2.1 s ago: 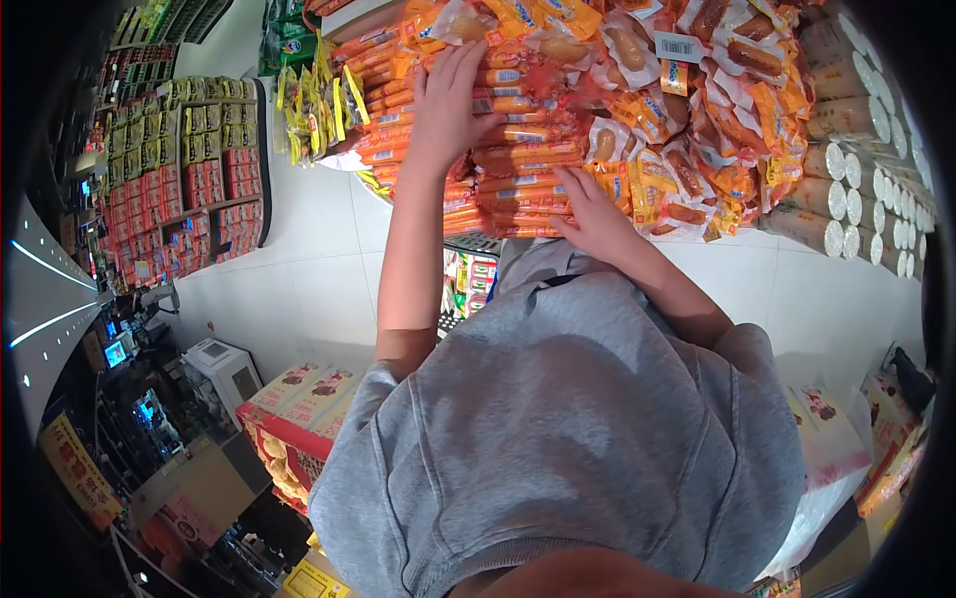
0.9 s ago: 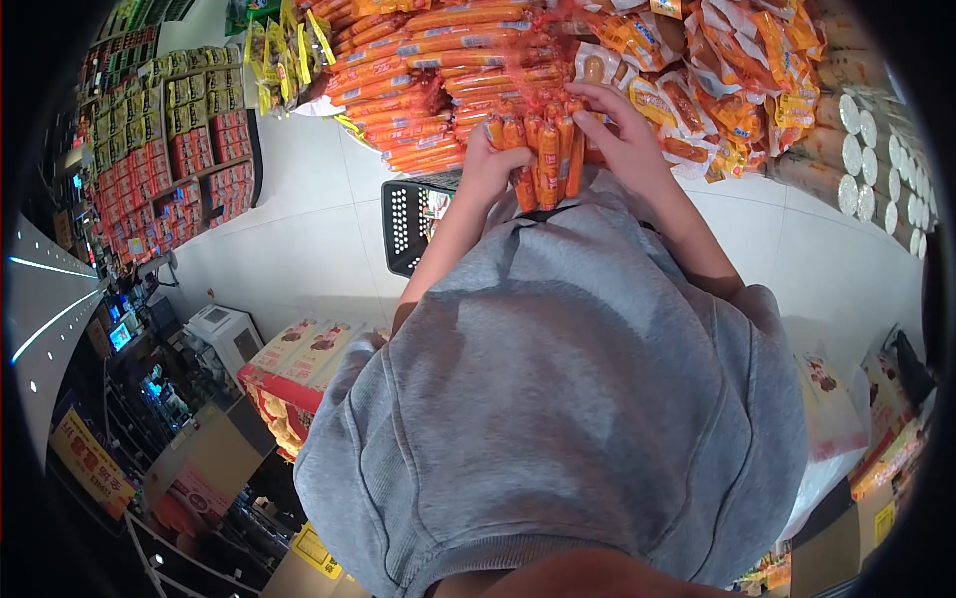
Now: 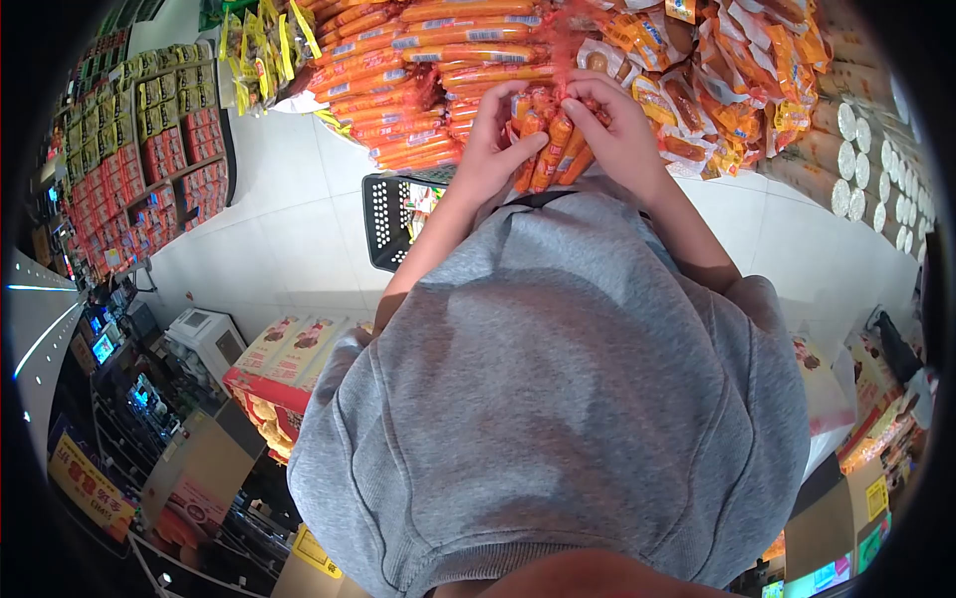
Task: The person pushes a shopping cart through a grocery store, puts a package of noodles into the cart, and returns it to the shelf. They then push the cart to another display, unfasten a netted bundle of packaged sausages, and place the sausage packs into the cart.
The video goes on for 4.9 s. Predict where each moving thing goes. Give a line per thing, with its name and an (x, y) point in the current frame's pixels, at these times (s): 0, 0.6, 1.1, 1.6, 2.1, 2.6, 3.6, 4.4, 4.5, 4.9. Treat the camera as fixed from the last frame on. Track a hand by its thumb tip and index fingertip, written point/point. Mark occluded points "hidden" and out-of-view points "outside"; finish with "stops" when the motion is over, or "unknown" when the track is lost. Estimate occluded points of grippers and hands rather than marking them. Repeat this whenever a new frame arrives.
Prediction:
red net bundle of orange sausages: (548, 139) (536, 147) (525, 164) (525, 169) (537, 156) (535, 142) (545, 155) (531, 128) stops
left hand: (547, 141)/(529, 83) (525, 125)/(527, 110) (507, 130)/(510, 126) (512, 131)/(514, 122) (533, 112)/(538, 106) (524, 89)/(522, 74) (531, 164)/(542, 159) (506, 86)/(511, 67) (507, 86)/(505, 69) (507, 75)/(481, 71)
right hand: (567, 104)/(566, 93) (539, 126)/(549, 113) (517, 147)/(527, 128) (522, 149)/(530, 138) (534, 107)/(542, 72) (548, 97)/(545, 88) (532, 135)/(529, 130) (522, 89)/(519, 74) stops

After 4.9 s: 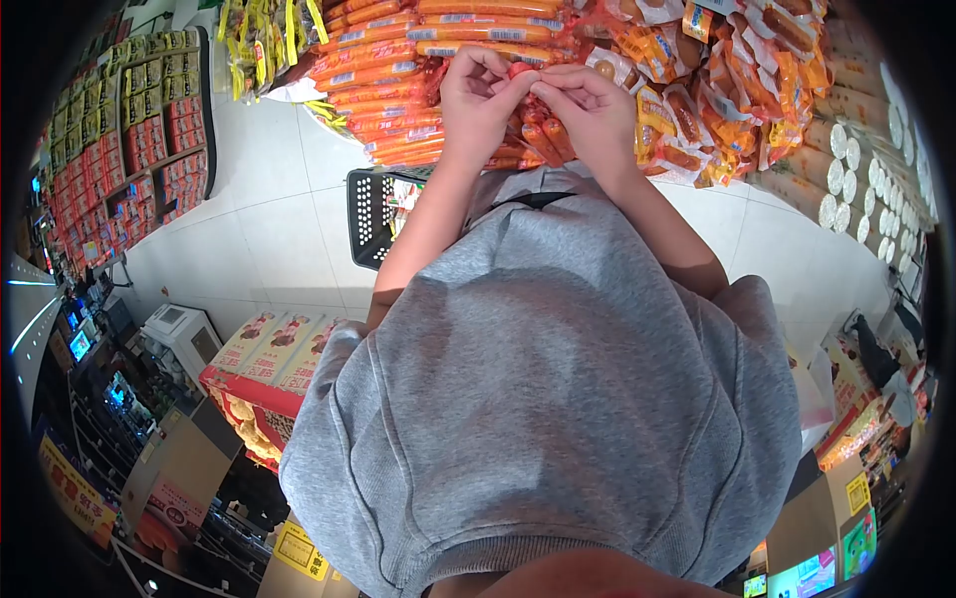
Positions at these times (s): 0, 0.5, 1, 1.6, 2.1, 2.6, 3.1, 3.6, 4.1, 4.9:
red net bundle of orange sausages: (541, 127) (550, 127) (547, 125) (551, 136) (553, 138) (547, 140) (552, 145) stops
left hand: (530, 77)/(504, 70) (544, 91)/(529, 57) (521, 88)/(517, 62) (528, 98)/(526, 72) (518, 96)/(513, 64) (519, 92)/(514, 63) (525, 103)/(521, 73) (539, 107)/(535, 73) (530, 99)/(530, 85) (533, 88)/(533, 85)
right hand: (540, 88)/(538, 78) (548, 78)/(561, 67) (587, 70)/(593, 59) (566, 111)/(563, 98) (552, 92)/(550, 79) (545, 122)/(539, 105) (552, 118)/(547, 104) (550, 117)/(551, 103) (548, 119)/(546, 107) (544, 99)/(552, 87)

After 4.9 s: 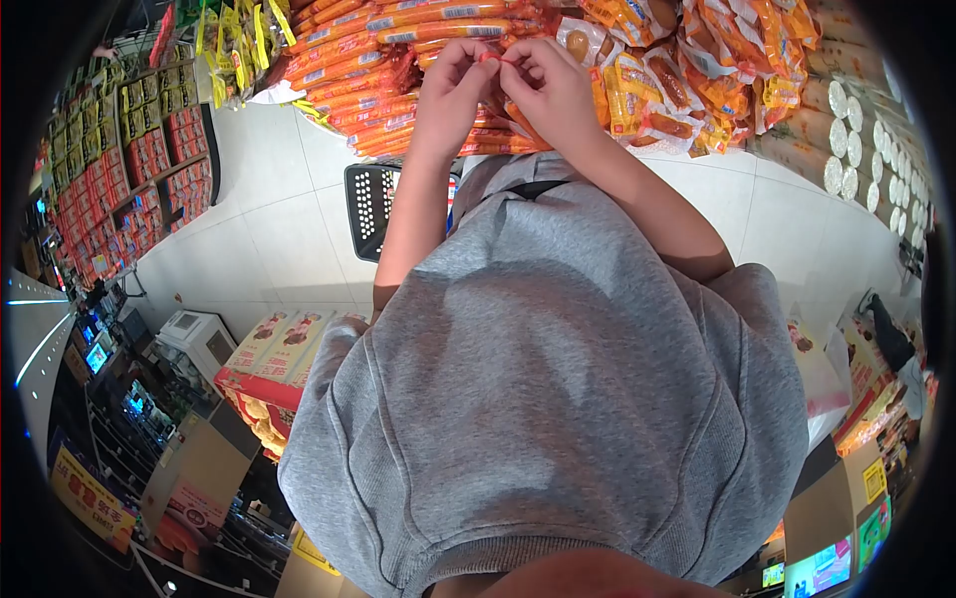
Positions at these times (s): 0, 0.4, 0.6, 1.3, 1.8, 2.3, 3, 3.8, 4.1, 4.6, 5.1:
left hand: (490, 60)/(490, 57) (478, 59)/(488, 53) (480, 63)/(489, 55) (491, 78)/(494, 61) (505, 90)/(506, 71) (503, 87)/(509, 75) (484, 69)/(491, 67) (473, 60)/(478, 57) (511, 88)/(498, 62) (486, 75)/(490, 73) (481, 69)/(485, 67)
right hand: (502, 69)/(509, 56) (501, 70)/(508, 60) (504, 68)/(511, 58) (511, 76)/(513, 58) (515, 84)/(508, 70) (516, 90)/(516, 80) (504, 89)/(505, 78) (494, 90)/(502, 69) (502, 89)/(508, 69) (493, 91)/(501, 70) (509, 79)/(509, 69)

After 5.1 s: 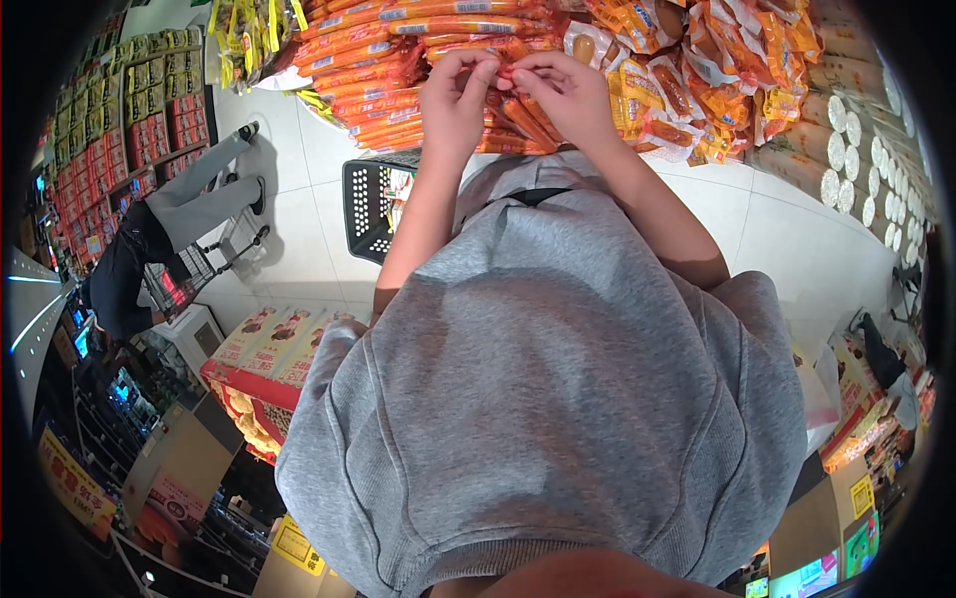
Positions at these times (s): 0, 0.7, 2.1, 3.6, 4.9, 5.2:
left hand: (490, 63)/(494, 61) (491, 61)/(492, 58) (487, 63)/(473, 48) (503, 71)/(481, 68) (516, 74)/(516, 60) (513, 80)/(512, 67)
right hand: (517, 75)/(517, 66) (527, 64)/(523, 55) (510, 73)/(511, 63) (520, 69)/(531, 53) (544, 60)/(538, 40) (533, 88)/(531, 78)

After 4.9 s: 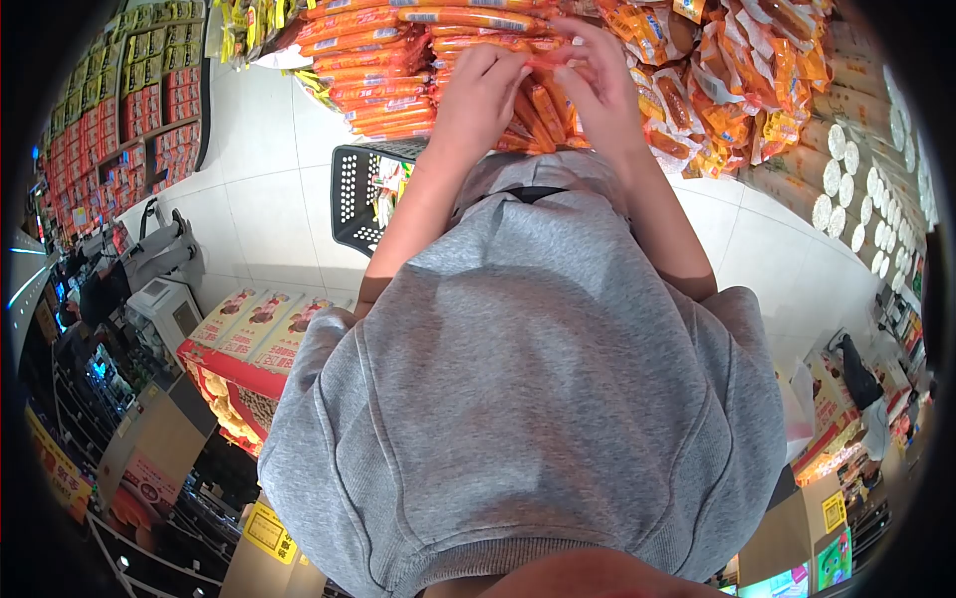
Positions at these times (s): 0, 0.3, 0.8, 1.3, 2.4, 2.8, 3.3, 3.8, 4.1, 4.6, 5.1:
red net bundle of orange sausages: (541, 108) (533, 110) (533, 106) (534, 110) (514, 115) (505, 116) (498, 116) (504, 114) (502, 111) (510, 114) (512, 113)
left hand: (524, 73)/(526, 59) (521, 79)/(521, 65) (511, 86)/(524, 71) (500, 79)/(515, 61) (492, 79)/(459, 77) (482, 73)/(459, 78) (473, 77)/(465, 74) (479, 85)/(470, 75) (484, 79)/(479, 69) (491, 83)/(499, 70) (480, 69)/(485, 68)
right hand: (556, 62)/(552, 42) (541, 89)/(539, 79) (518, 50)/(512, 43) (521, 79)/(514, 71) (499, 87)/(505, 83) (488, 95)/(491, 82) (494, 86)/(485, 74) (491, 80)/(488, 67) (499, 74)/(495, 63) (506, 80)/(505, 76) (502, 88)/(496, 80)

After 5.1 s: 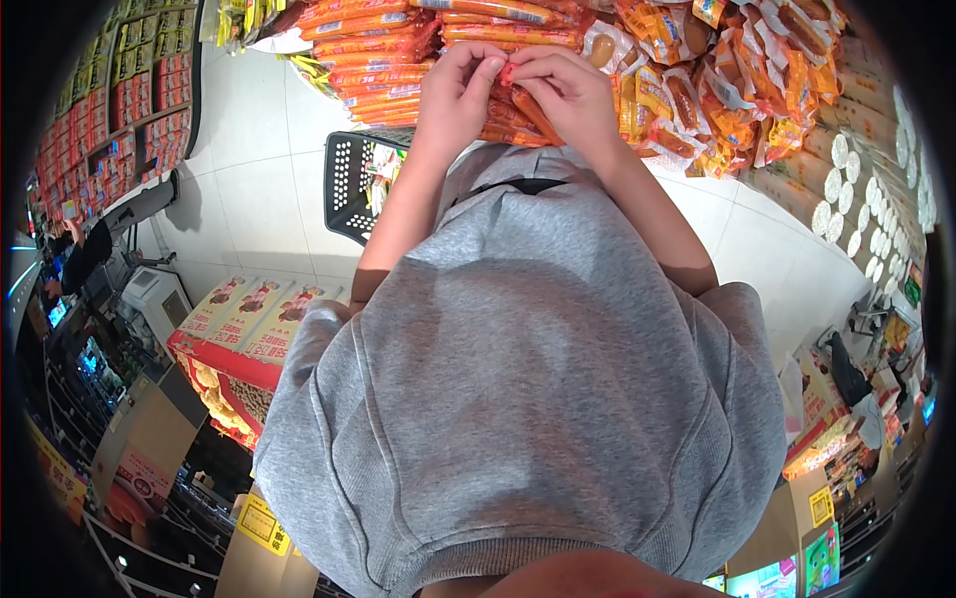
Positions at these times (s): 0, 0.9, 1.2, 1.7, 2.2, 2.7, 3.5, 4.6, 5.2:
red net bundle of orange sausages: (527, 108) (517, 111) (514, 109) (526, 107) (527, 106) (528, 105) (524, 106) (445, 203) (356, 294)
left hand: (497, 60)/(501, 59) (504, 63)/(509, 58) (502, 54)/(507, 46) (514, 82)/(507, 52) (517, 74)/(507, 60) (514, 72)/(507, 57) (505, 77)/(505, 62) (400, 213)/(394, 203) (371, 312)/(330, 277)
right hand: (519, 81)/(513, 72) (505, 85)/(511, 69) (506, 83)/(514, 65) (518, 72)/(510, 59) (523, 69)/(522, 59) (523, 61)/(519, 53) (518, 78)/(512, 68) (451, 210)/(453, 143) (349, 294)/(338, 258)

